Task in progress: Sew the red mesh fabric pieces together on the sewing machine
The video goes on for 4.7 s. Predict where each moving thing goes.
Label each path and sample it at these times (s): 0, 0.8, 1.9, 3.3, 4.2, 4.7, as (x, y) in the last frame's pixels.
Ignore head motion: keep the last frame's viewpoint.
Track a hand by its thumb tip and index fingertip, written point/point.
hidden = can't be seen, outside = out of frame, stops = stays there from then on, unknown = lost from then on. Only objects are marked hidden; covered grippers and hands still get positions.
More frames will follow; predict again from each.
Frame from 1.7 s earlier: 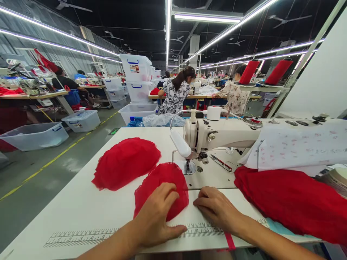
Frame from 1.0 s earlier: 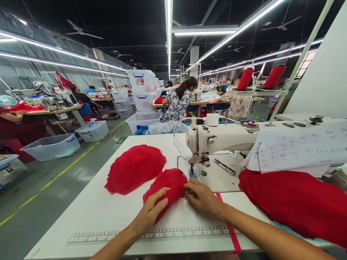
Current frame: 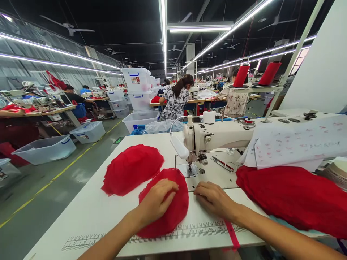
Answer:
red mesh fabric piece: (164, 203) (170, 189) (171, 183) (172, 173) (172, 175) (174, 182)
left hand: (174, 194)/(181, 194) (187, 197)/(187, 173) (187, 191)/(188, 173) (188, 191)/(193, 178) (156, 190)/(163, 186) (157, 200)/(167, 194)
right hand: (199, 195)/(194, 198) (197, 181)/(190, 183) (197, 179)/(194, 182) (196, 176)/(192, 175) (195, 182)/(188, 182) (182, 218)/(175, 202)

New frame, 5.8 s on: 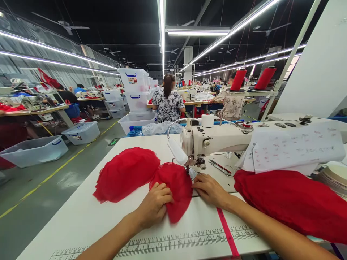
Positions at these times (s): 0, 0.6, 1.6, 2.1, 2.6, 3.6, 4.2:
left hand: (162, 206)/(172, 208) (183, 201)/(190, 194) (186, 195)/(190, 185) (187, 190)/(189, 179) (158, 178)/(163, 175) (154, 186)/(159, 186) (182, 203)/(190, 192)
right hand: (197, 188)/(191, 190) (196, 191)/(189, 192) (194, 181)/(188, 182) (197, 179)/(191, 180) (194, 184)/(189, 186) (194, 185)/(189, 187) (194, 188)/(189, 191)

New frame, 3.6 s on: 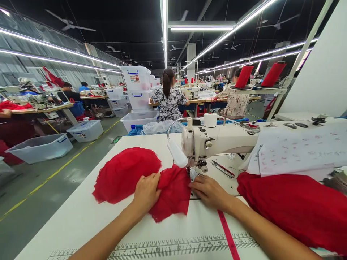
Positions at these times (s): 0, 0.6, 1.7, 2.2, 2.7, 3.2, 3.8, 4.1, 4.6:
red mesh fabric piece: (171, 192) (168, 190) (169, 180) (169, 181) (168, 178) (169, 172) stops
left hand: (154, 187)/(158, 187) (182, 206)/(191, 194) (189, 191)/(191, 180) (183, 207)/(192, 193) (182, 203)/(190, 193) (183, 188)/(187, 180) (183, 187)/(187, 177) stops
right hand: (195, 187)/(189, 189) (195, 191)/(189, 193) (197, 181)/(192, 182) (197, 187)/(191, 189) (194, 191)/(192, 193) (191, 188)/(193, 185) stops

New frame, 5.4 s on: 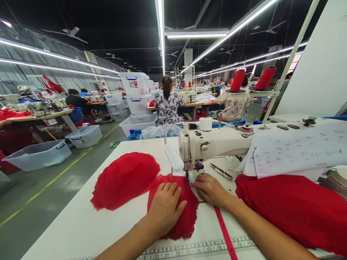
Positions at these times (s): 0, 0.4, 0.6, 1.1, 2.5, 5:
red mesh fabric piece: (173, 205) (172, 205) (172, 205) (172, 204) (168, 190) (271, 186)
left hand: (184, 201)/(183, 193) (190, 210)/(192, 193) (189, 209)/(192, 194) (190, 209)/(192, 194) (183, 192)/(184, 178) (231, 169)/(235, 160)
right hand: (197, 187)/(192, 188) (198, 193)/(193, 197) (199, 194)/(195, 198) (198, 193)/(195, 198) (193, 187)/(190, 185) (325, 175)/(305, 165)

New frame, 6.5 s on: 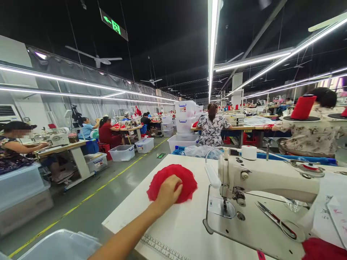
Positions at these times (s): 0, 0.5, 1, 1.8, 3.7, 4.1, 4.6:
red mesh fabric piece: (173, 183) (173, 184) (173, 198) outside (201, 208) (201, 214) (198, 220)
left hand: (181, 184)/(183, 187) (168, 174)/(170, 179) (170, 173)/(172, 176) (212, 258)/(222, 226) unknown

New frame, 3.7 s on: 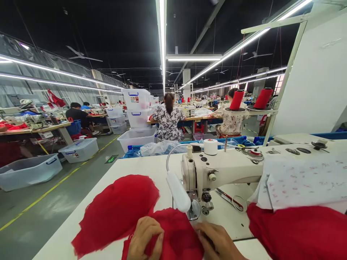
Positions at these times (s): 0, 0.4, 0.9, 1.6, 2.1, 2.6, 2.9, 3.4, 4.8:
red mesh fabric piece: (167, 240) (169, 251) outside outside outside outside outside (166, 259) outside
right hand: (202, 235)/(194, 231) (202, 236)/(197, 243) (200, 233)/(196, 243) (201, 233)/(196, 241) (201, 231)/(196, 238) (202, 231)/(196, 238) (201, 234)/(196, 241) stops

